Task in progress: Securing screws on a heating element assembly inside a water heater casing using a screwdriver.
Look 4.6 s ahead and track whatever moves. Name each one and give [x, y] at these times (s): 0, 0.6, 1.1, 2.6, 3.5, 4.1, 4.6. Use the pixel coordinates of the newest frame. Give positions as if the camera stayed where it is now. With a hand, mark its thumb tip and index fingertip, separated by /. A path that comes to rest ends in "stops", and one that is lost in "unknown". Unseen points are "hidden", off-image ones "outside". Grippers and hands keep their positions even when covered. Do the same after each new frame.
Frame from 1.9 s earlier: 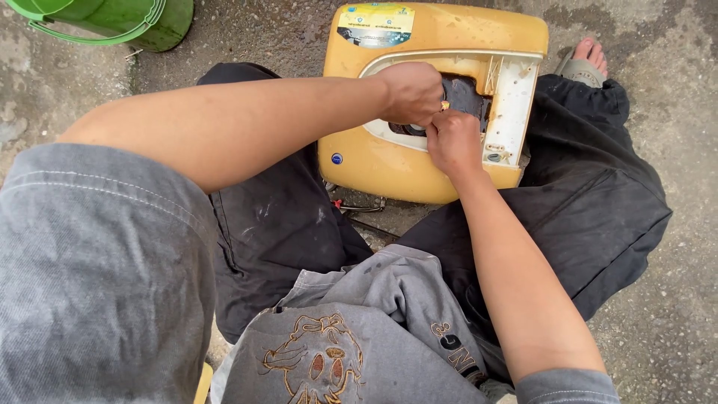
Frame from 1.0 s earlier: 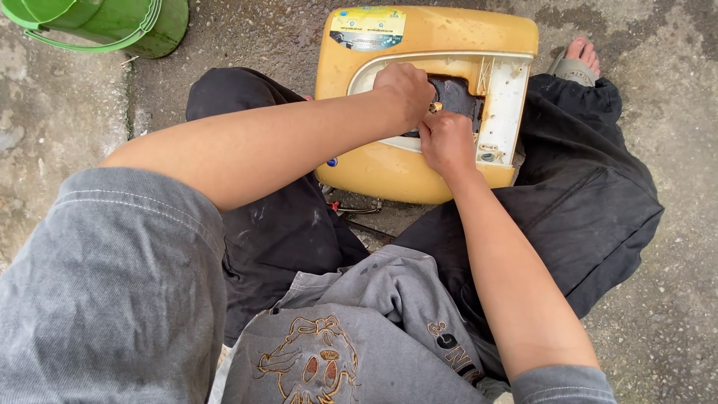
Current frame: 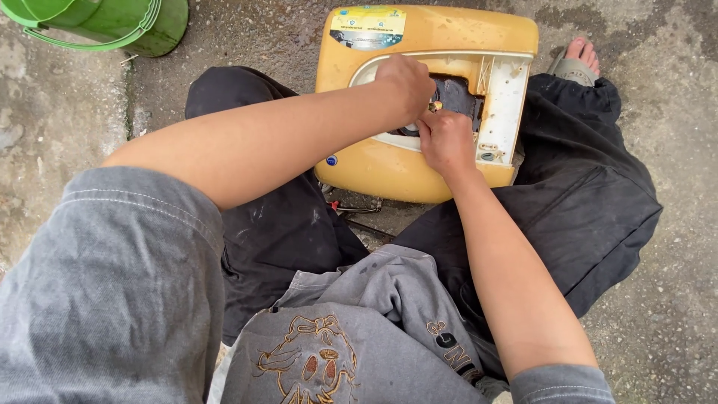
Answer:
right hand: [423, 124]/[420, 117] [424, 125]/[422, 122] [423, 126]/[422, 122] [419, 126]/[422, 132] [423, 130]/[427, 139] [420, 128]/[423, 134] [422, 128]/[425, 134]

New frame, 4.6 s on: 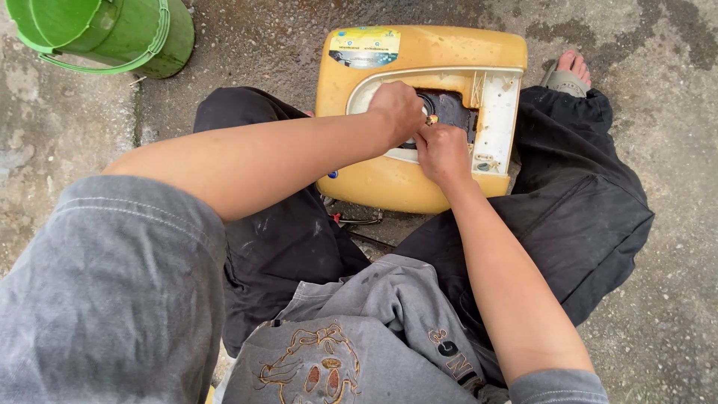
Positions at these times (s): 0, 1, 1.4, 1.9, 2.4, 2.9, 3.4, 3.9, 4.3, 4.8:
left hand: [404, 118]/[400, 122] [428, 117]/[418, 112] [396, 104]/[388, 106] [414, 122]/[408, 123] [410, 123]/[410, 121] [400, 108]/[393, 119] [390, 114]/[387, 112] [409, 112]/[395, 113] [393, 124]/[390, 124] [409, 113]/[400, 118]

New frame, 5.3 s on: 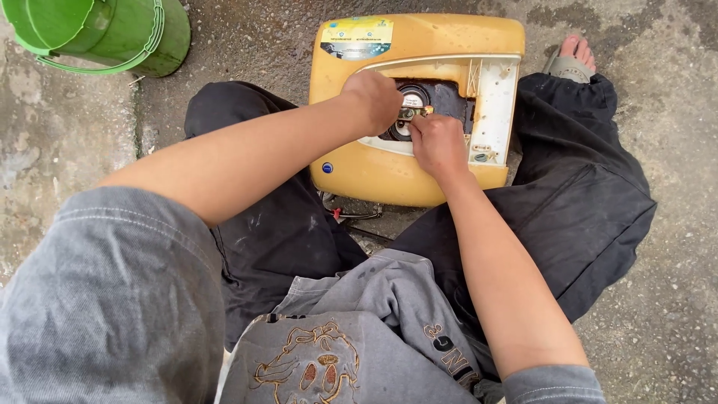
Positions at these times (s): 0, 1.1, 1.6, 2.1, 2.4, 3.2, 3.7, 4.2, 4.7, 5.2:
left hand: [380, 110]/[373, 111] [402, 119]/[393, 120] [394, 113]/[392, 114] [378, 115]/[375, 124] [387, 112]/[378, 113] [393, 110]/[385, 108] [401, 113]/[394, 115] [403, 107]/[393, 110] [398, 114]/[388, 113] [398, 111]/[392, 113]

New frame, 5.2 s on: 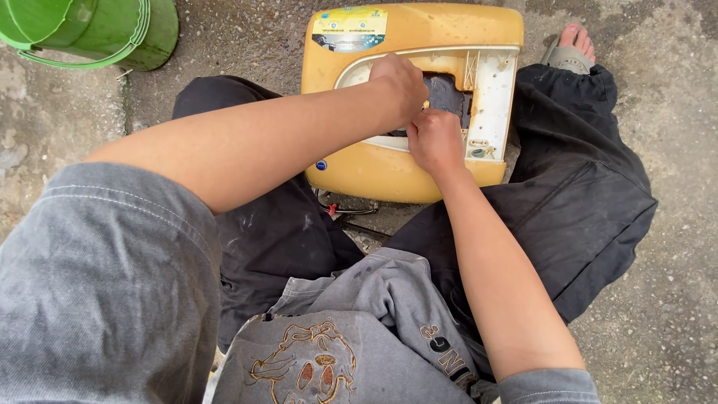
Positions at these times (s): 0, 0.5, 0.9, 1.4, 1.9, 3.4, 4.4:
screwdriver: hidden hidden [404, 112] [407, 108] hidden [413, 104] [205, 101]
left hand: [394, 104]/[388, 106] [402, 103]/[387, 100] [387, 100]/[377, 106] [386, 107]/[381, 109] [396, 101]/[387, 105] [402, 91]/[389, 90] [224, 126]/[231, 129]
right hand: [414, 124]/[413, 125] [410, 121]/[411, 122] [409, 123]/[411, 124] [408, 123]/[410, 123] [410, 122]/[409, 120] [412, 121]/[411, 122] [581, 242]/[575, 233]

